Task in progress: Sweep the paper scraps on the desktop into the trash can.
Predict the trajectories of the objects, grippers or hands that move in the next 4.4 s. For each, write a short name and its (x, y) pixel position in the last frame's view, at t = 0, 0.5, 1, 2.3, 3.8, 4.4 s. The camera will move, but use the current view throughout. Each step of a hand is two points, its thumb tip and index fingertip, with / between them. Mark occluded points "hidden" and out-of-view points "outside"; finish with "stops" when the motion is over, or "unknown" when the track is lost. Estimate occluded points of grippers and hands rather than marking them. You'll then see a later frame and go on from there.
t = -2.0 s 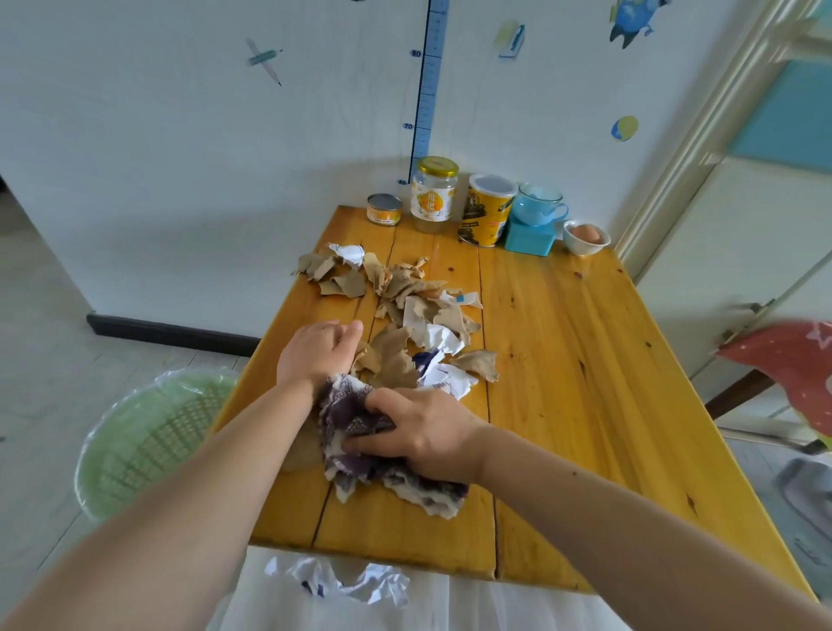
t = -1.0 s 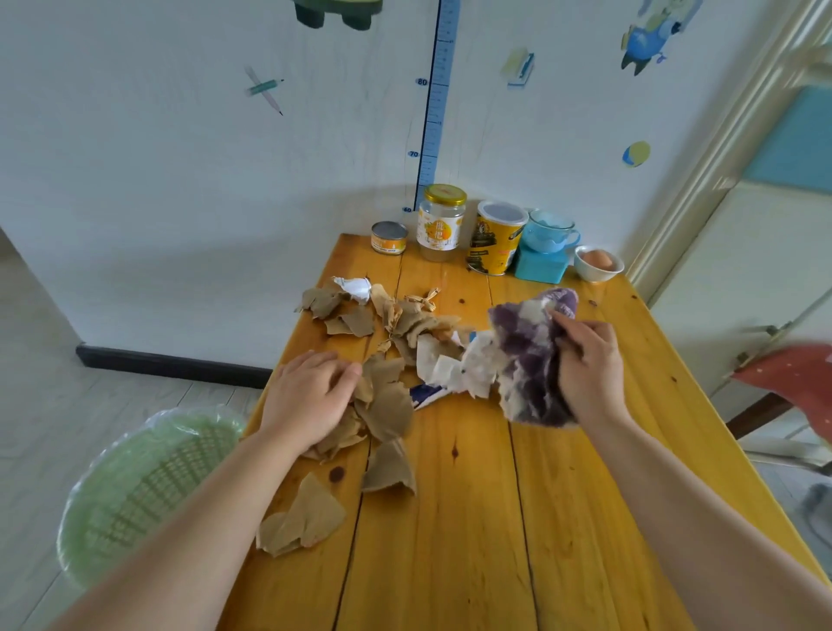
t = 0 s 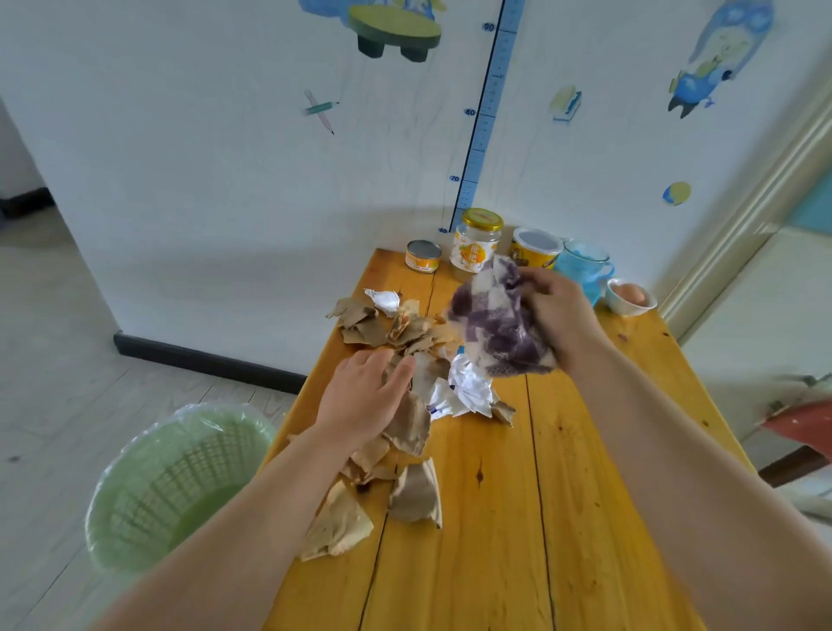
purple and white checkered cloth: (501, 321) (402, 303) (210, 375) (261, 294) (408, 304) (387, 283)
green trash can with plastic liner: (179, 488) (179, 488) (179, 488) (200, 404) (264, 349) (263, 353)
pile of brown and white paper scraps: (403, 397) (360, 416) (360, 416) (360, 416) (407, 403) (395, 408)
left hand: (411, 355)/(396, 344) (320, 329)/(327, 325) (115, 438)/(128, 435) (158, 451)/(152, 458) (223, 389)/(220, 392) (227, 401)/(227, 402)
right hand: (525, 297)/(501, 271) (410, 265)/(389, 245) (192, 336)/(158, 338) (268, 255)/(252, 231) (408, 306)/(383, 287) (401, 269)/(362, 259)

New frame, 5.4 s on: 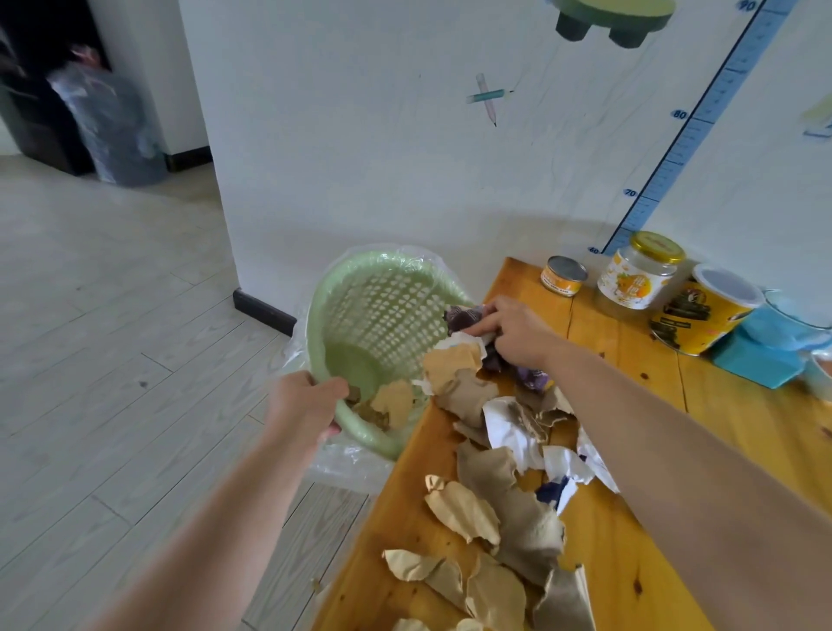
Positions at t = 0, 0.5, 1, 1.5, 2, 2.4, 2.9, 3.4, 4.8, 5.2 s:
purple and white checkered cloth: (491, 343) (601, 355) (668, 479) (553, 399) (462, 365) (514, 355) (618, 561) (501, 485) (479, 625) (361, 505)
green trash can with plastic liner: (383, 351) (376, 354) (360, 353) (368, 378) (369, 380) (357, 394) (336, 430) (318, 465) (306, 494) (294, 512)
pile of brown and white paper scraps: (501, 475) (508, 489) (505, 492) (481, 480) (464, 518) (484, 555) (479, 547) (418, 492) (353, 605) (289, 604)
left hand: (342, 390)/(340, 392) (327, 392)/(330, 389) (300, 390)/(299, 391) (316, 410)/(316, 413) (316, 413)/(317, 417) (302, 435)/(301, 434) (271, 472)/(271, 470) (255, 517)/(253, 522) (246, 552)/(243, 556) (232, 575)/(226, 578)
right hand: (495, 337)/(466, 336) (634, 346)/(587, 327) (675, 449)/(648, 424) (556, 385)/(539, 366) (471, 358)/(455, 329) (536, 341)/(518, 300) (619, 521)/(596, 477) (509, 459)/(497, 417) (475, 606)/(468, 565) (378, 481)/(372, 442)

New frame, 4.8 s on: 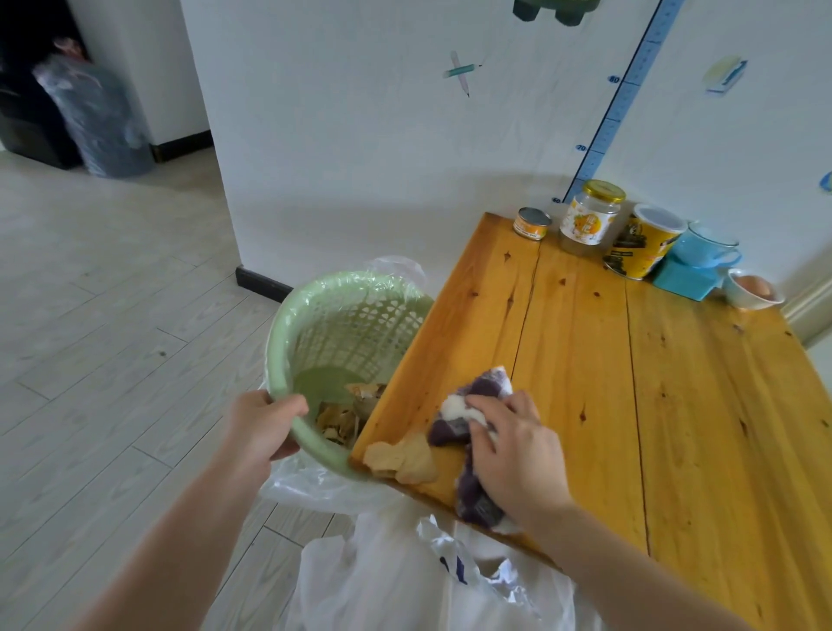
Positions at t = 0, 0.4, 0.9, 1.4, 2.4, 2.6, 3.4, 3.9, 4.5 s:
purple and white checkered cloth: (473, 440) (384, 374) (507, 372) (409, 433) (482, 320) (490, 281) (564, 260) (592, 306) (574, 417)
green trash can with plastic liner: (343, 370) (336, 381) (329, 383) (328, 388) (353, 344) (363, 327) (387, 305) (378, 311) (361, 347)
pile of brown and white paper scraps: (383, 442) (336, 447) (337, 429) (333, 434) (367, 391) (375, 374) (394, 347) (385, 354) (365, 394)
left hand: (304, 409)/(303, 410) (297, 422)/(293, 424) (281, 420)/(281, 419) (280, 425)/(280, 424) (314, 381)/(312, 379) (328, 362)/(328, 362) (358, 337)/(358, 338) (352, 343)/(348, 343) (330, 385)/(326, 384)
right hand: (470, 428)/(463, 406) (396, 354)/(388, 332) (510, 333)/(500, 312) (405, 437)/(393, 420) (486, 325)/(466, 304) (494, 283)/(479, 265) (562, 258)/(558, 243) (592, 310)/(582, 291) (572, 446)/(559, 414)

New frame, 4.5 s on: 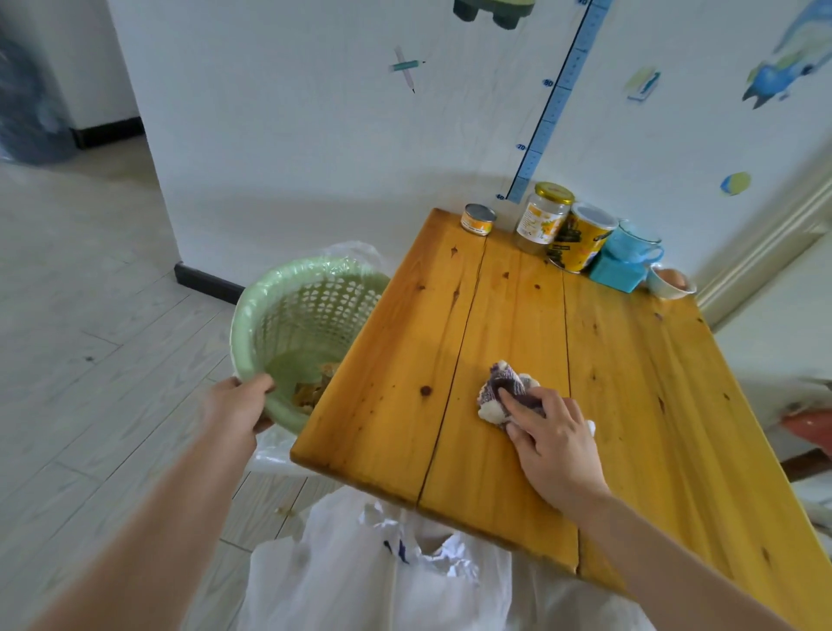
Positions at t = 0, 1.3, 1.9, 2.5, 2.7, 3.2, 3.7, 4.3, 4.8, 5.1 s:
purple and white checkered cloth: (514, 401) (457, 338) (295, 324) (290, 298) (300, 297) (298, 306) (301, 304) (308, 297) (314, 289) (379, 295)
green trash can with plastic liner: (306, 341) (282, 354) (278, 347) (266, 343) (272, 359) (269, 400) (264, 408) (283, 380) stops
pile of brown and white paper scraps: (312, 389) (299, 397) (297, 396) (290, 376) (287, 383) (274, 420) (278, 423) stops
left hand: (273, 381)/(269, 380) (248, 401)/(246, 401) (245, 389)/(245, 390) (227, 384)/(225, 382) (233, 402)/(233, 401) (230, 441)/(231, 442) (234, 464)/(230, 470) (296, 268)/(323, 303) (315, 254)/(335, 260) (389, 255)/(396, 266)
right hand: (512, 427)/(500, 399) (445, 314)/(453, 301) (290, 292)/(295, 268) (281, 263)/(279, 246) (292, 269)/(290, 249) (295, 285)/(293, 260) (297, 283)/(297, 258) (303, 269)/(320, 233) (318, 236)/(323, 274) (387, 269)/(386, 272)

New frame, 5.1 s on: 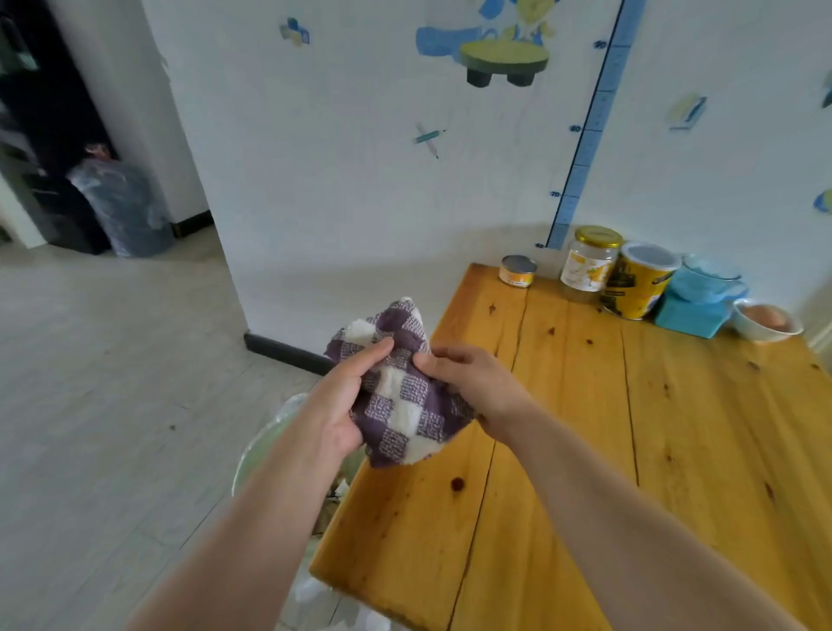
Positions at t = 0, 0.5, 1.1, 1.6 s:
purple and white checkered cloth: (400, 385) (604, 408) (679, 448) (647, 437)
left hand: (405, 346)/(418, 352) (609, 377)/(607, 372) (661, 405)/(653, 396) (660, 436)/(634, 383)
right hand: (405, 359)/(410, 355) (642, 445)/(626, 408) (721, 407)/(705, 384) (670, 423)/(668, 391)

